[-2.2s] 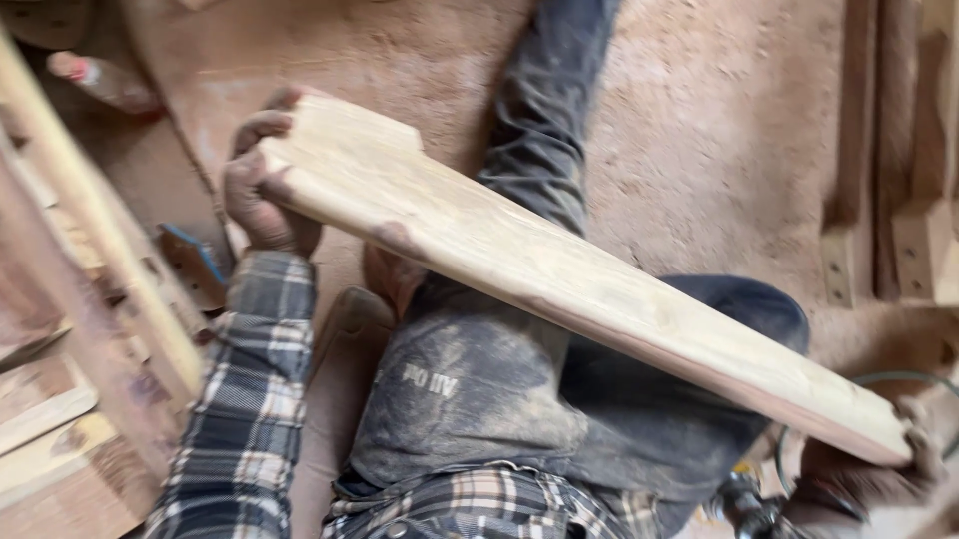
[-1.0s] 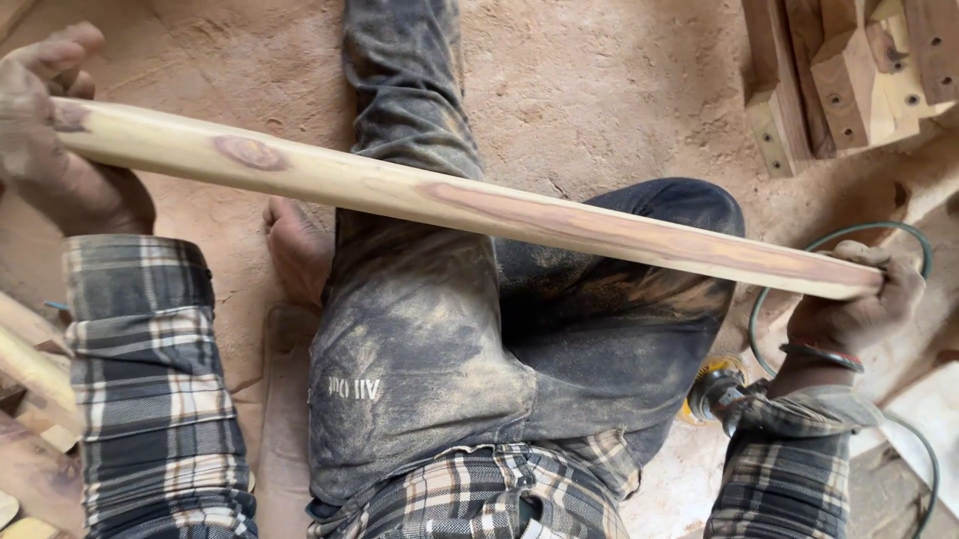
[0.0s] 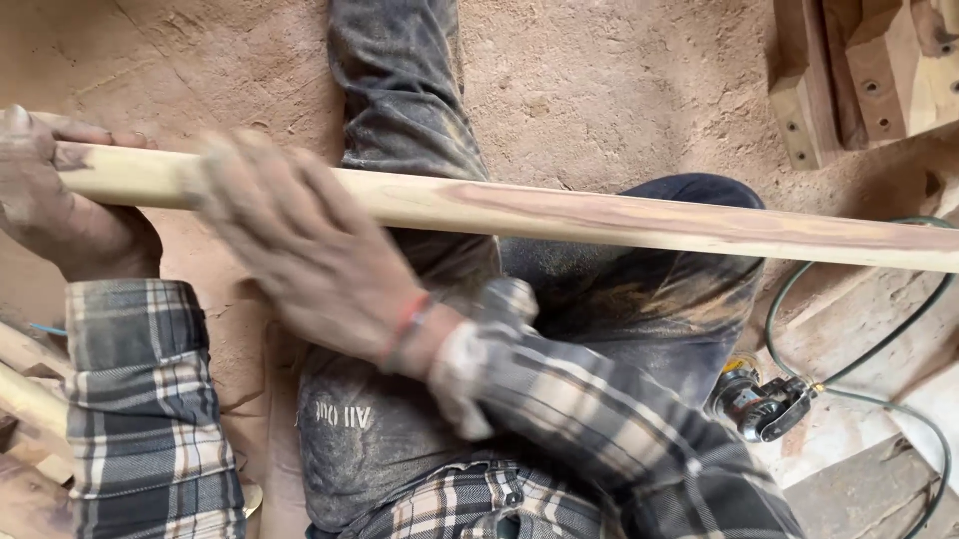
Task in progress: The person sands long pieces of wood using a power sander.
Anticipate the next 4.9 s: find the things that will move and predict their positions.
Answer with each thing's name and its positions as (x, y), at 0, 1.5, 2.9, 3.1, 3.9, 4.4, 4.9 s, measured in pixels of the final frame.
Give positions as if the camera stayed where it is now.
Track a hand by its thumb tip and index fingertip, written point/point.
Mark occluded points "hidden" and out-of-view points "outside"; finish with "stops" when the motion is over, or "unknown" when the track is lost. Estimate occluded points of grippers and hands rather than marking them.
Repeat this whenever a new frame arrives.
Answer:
long pale tapered wooden plank: (494, 210) (487, 199) (440, 163) (431, 173) (405, 207) (361, 183) (376, 188)
yellow and black power sander with green hose: (749, 401) (837, 396) (483, 136) (642, 127) (218, 183) (412, 155) (574, 128)
left hand: (16, 139)/(78, 157) (34, 124)/(94, 149) (8, 165)/(64, 165) (26, 160)/(93, 183) (43, 297)/(49, 127) outside/(99, 183) outside/(70, 173)
right hand: (233, 268)/(198, 172) (823, 416)/(882, 396) (505, 163)/(515, 78) (638, 129)/(661, 77) (236, 165)/(223, 78) (453, 183)/(461, 104) (581, 136)/(607, 78)

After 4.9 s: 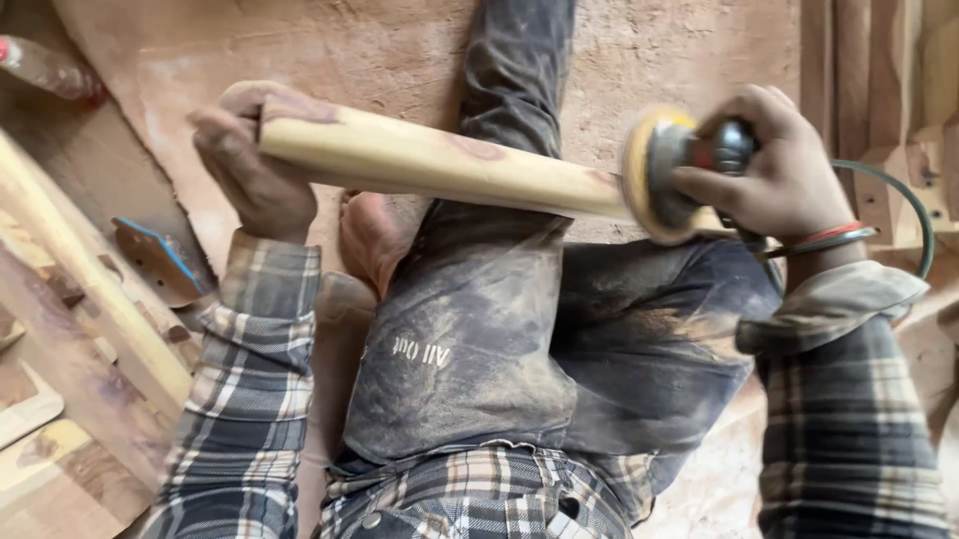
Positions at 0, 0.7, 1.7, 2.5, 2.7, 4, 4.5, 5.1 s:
long pale tapered wooden plank: (517, 180) (532, 197) (518, 189) (516, 180) (513, 182) (539, 184) (548, 204) (559, 194)
yellow and black power sander with green hose: (686, 168) (466, 122) (438, 82) (355, 68) (311, 68) (361, 112) (699, 167) (375, 192)
left hand: (209, 135)/(278, 108) (201, 80)/(282, 92) (218, 72)/(279, 109) (214, 67)/(283, 112) (206, 68)/(285, 120) (247, 163)/(262, 149) (250, 206)/(328, 169) (269, 168)/(322, 160)
right hand: (681, 178)/(713, 137) (472, 158)/(506, 71) (456, 110)/(468, 53) (373, 95)/(394, 43) (320, 94)/(322, 15) (346, 116)/(358, 48) (698, 167)/(715, 133) (398, 235)/(392, 160)

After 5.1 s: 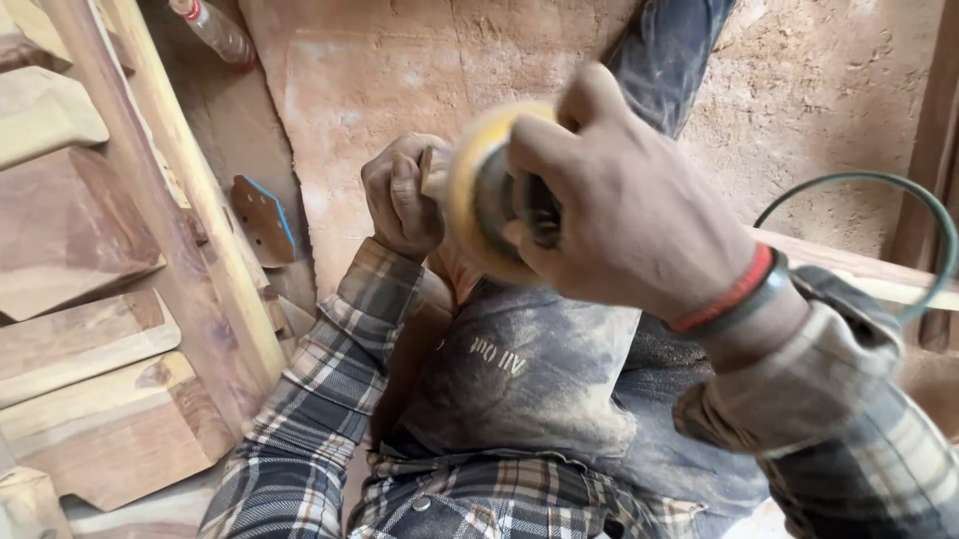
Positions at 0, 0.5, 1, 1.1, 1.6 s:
long pale tapered wooden plank: (674, 228) (708, 234) (692, 229) (702, 240) (620, 214)
yellow and black power sander with green hose: (509, 195) (485, 206) (498, 214) (466, 204) (692, 224)
left hand: (406, 154)/(446, 153) (403, 151)/(442, 163) (403, 159)/(433, 160) (419, 177)/(425, 164) (388, 175)/(440, 159)
right hand: (519, 239)/(534, 168) (509, 232)/(525, 169) (516, 245)/(523, 155) (480, 229)/(500, 143) (699, 242)/(722, 184)

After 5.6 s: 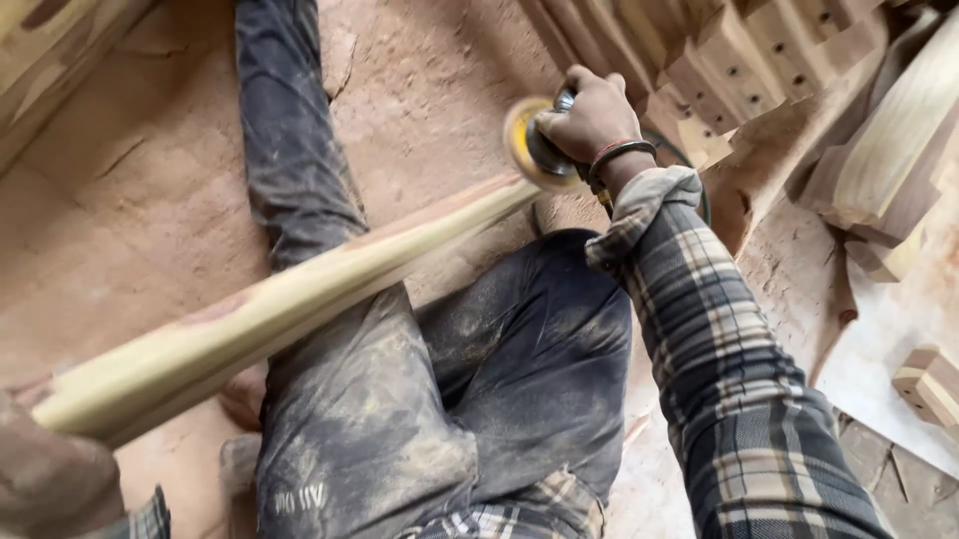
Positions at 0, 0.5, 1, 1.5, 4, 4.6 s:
long pale tapered wooden plank: hidden hidden (320, 280) (322, 285) (349, 270) (346, 266)
yellow and black power sander with green hose: (547, 139) (556, 147) (545, 137) (546, 148) (494, 169) (428, 195)
right hand: (541, 122)/(564, 93) (551, 128)/(570, 104) (541, 117)/(559, 93) (540, 124)/(563, 99) (489, 158)/(509, 117) (409, 196)/(411, 136)

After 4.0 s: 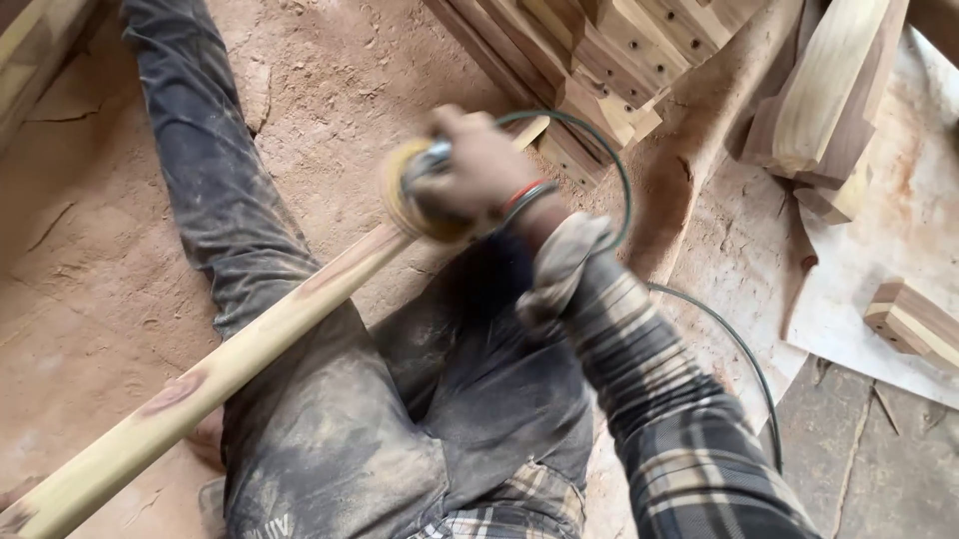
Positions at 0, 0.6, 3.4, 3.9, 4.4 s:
long pale tapered wooden plank: (307, 307) (297, 305) (250, 432) (281, 411) (321, 304)
yellow and black power sander with green hose: (427, 187) (363, 223) hidden hidden hidden
left hand: (5, 436)/(30, 414) (17, 512)/(21, 482) outside/(178, 529) outside/(166, 522) (339, 523)/(236, 468)
right hand: (418, 177)/(434, 133) (341, 228)/(336, 169) unknown

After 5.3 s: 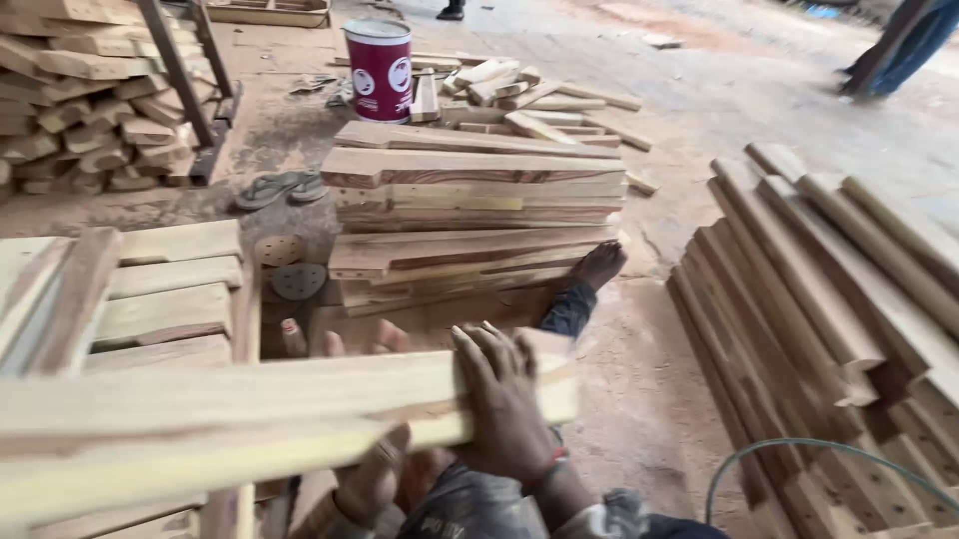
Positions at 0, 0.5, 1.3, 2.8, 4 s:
long pale tapered wooden plank: (225, 424) (338, 457) (164, 427) (88, 376) (116, 432)
left hand: (392, 414)/(328, 348) outside/(371, 456) (365, 431)/(330, 414) (418, 419)/(425, 425) outside/(436, 467)
right hand: (435, 441)/(467, 328) (470, 419)/(445, 367) (512, 452)/(527, 396) (549, 472)/(561, 441) (569, 476)/(574, 453)

